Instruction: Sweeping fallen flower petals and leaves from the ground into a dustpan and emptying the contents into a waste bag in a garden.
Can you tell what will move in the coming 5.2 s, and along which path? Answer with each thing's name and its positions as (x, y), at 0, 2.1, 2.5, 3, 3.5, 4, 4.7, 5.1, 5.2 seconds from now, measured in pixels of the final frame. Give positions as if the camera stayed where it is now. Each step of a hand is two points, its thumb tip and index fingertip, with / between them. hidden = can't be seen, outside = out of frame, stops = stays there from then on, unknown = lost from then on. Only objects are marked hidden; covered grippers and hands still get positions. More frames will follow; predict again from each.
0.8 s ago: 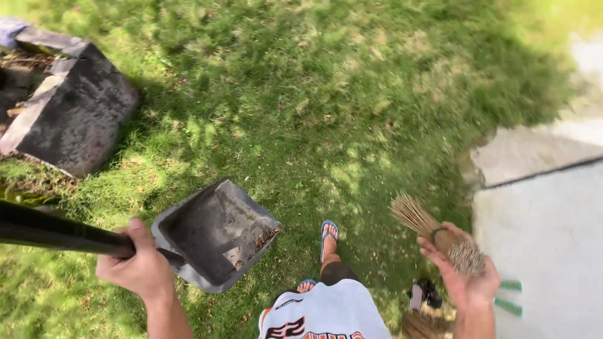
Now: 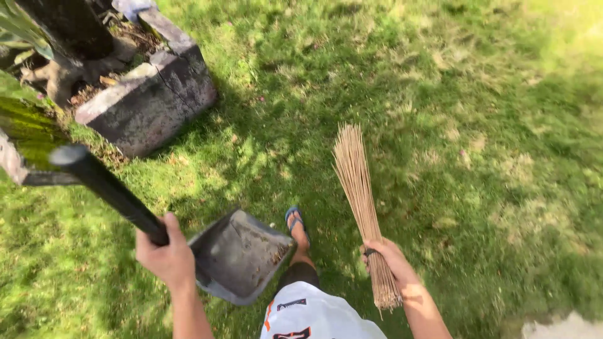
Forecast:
gray long-handled dustpan: (237, 256) outside outside outside outside outside outside stops
stick broom: (364, 213) hidden outside outside outside outside outside outside outside
left hand: (171, 212)/(172, 225) outside outside outside outside outside outside stops
right hand: (364, 241)/(360, 246) outside outside outside outside outside outside outside outside

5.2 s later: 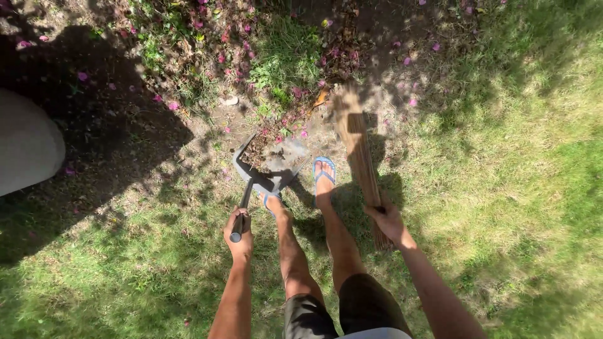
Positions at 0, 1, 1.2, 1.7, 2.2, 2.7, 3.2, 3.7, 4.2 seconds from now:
gray long-handled dustpan: (268, 164) (264, 168) (263, 168) (261, 168) (264, 164) (256, 169) (260, 171) (239, 210) outside
stick broom: (364, 168) (362, 124) (313, 176) (316, 137) (356, 172) (294, 213) (328, 166) (319, 235) (196, 273)
left hand: (247, 217)/(246, 212) (248, 216)/(243, 218) (247, 216)/(243, 219) (245, 216)/(242, 214) (248, 217)/(246, 215) (250, 220)/(249, 217) (256, 221)/(255, 218) (220, 284)/(227, 280) outside
right hand: (355, 207)/(374, 190) (358, 165)/(369, 149) (314, 214)/(323, 192) (333, 181)/(339, 167) (352, 215)/(369, 191) (298, 253)/(309, 229) (322, 199)/(335, 182) (339, 274)/(340, 239) (224, 289)/(200, 273)

